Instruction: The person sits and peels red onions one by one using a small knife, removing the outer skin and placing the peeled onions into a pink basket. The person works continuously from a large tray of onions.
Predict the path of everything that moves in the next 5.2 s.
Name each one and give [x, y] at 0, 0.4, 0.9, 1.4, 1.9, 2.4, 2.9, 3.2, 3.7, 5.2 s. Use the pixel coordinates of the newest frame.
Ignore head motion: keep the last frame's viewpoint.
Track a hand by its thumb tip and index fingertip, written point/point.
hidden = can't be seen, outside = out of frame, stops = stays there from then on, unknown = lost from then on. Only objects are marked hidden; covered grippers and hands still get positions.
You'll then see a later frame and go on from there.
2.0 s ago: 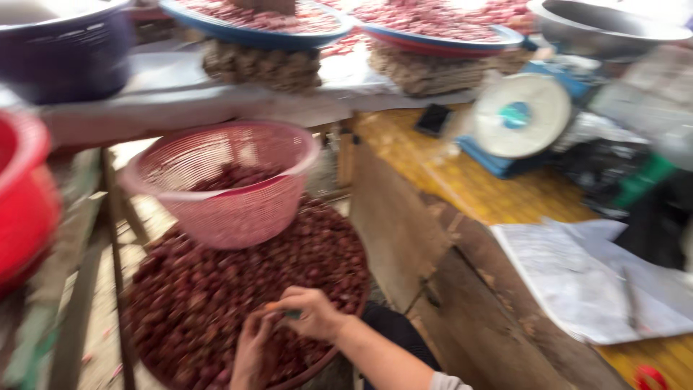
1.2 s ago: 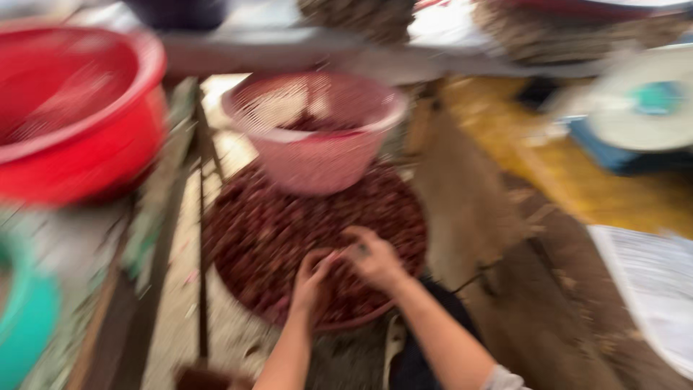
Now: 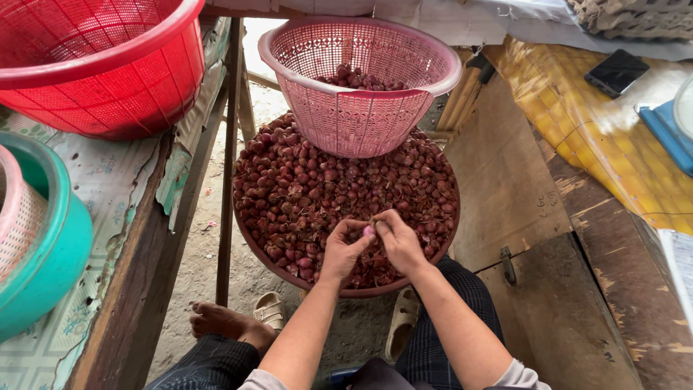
small knife with teal handle: [376, 225] [382, 234] [379, 233] [383, 235] [387, 242] [390, 249] [388, 230] [391, 228] [389, 229] [363, 233]
small red onion: [368, 231] [362, 226] [360, 230] [363, 235] [363, 230] [363, 229] [363, 233] [369, 236] [366, 233] [350, 229]
left hand: [370, 234]/[364, 227] [365, 230]/[357, 221] [367, 234]/[361, 228] [368, 236]/[358, 224] [365, 235]/[360, 221] [364, 235]/[360, 220] [365, 239]/[365, 222] [366, 233]/[368, 224] [364, 231]/[361, 222] [347, 220]/[348, 220]
right hand: [379, 222]/[374, 217] [376, 232]/[371, 223] [372, 229]/[369, 228] [378, 234]/[371, 226] [384, 232]/[374, 225] [385, 232]/[373, 225] [377, 228]/[375, 222] [380, 228]/[382, 230] [378, 230]/[378, 216] [364, 233]/[358, 223]

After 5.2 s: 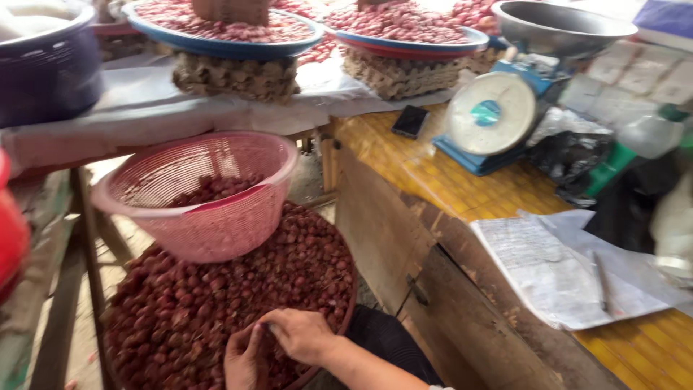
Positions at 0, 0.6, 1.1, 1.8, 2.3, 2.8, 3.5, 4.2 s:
small knife with teal handle: [271, 327] [285, 318] [294, 314] [316, 281] [306, 304] [304, 300] [288, 317] [293, 313]
small red onion: [260, 328] [267, 320] [271, 317] hidden hidden hidden hidden hidden
small red onion: hidden hidden hidden hidden [289, 311] [284, 312] [273, 315] [272, 318]
left hand: [256, 319]/[259, 319] [264, 318]/[260, 319] [270, 319]/[262, 321] [247, 326]/[252, 346] [285, 318]/[282, 309] [284, 318]/[279, 313] [272, 318]/[272, 316] [271, 320]/[271, 318]
right hand: [271, 327]/[263, 319] [279, 319]/[274, 311] [289, 314]/[281, 304] [312, 284]/[309, 268] [297, 312]/[290, 304] [284, 310]/[286, 308] [281, 320]/[277, 304] [276, 321]/[275, 302]

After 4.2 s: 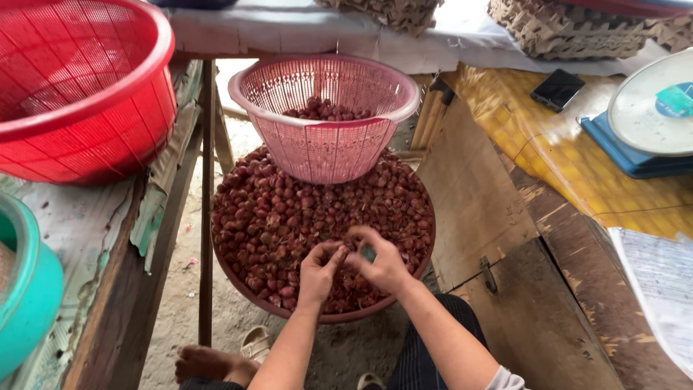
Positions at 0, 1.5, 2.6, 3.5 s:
small knife with teal handle: [366, 251] [373, 246] [379, 244] [367, 253]
right hand: [349, 253]/[352, 236] [358, 246]/[352, 243] [361, 242]/[362, 244] [352, 256]/[353, 253]

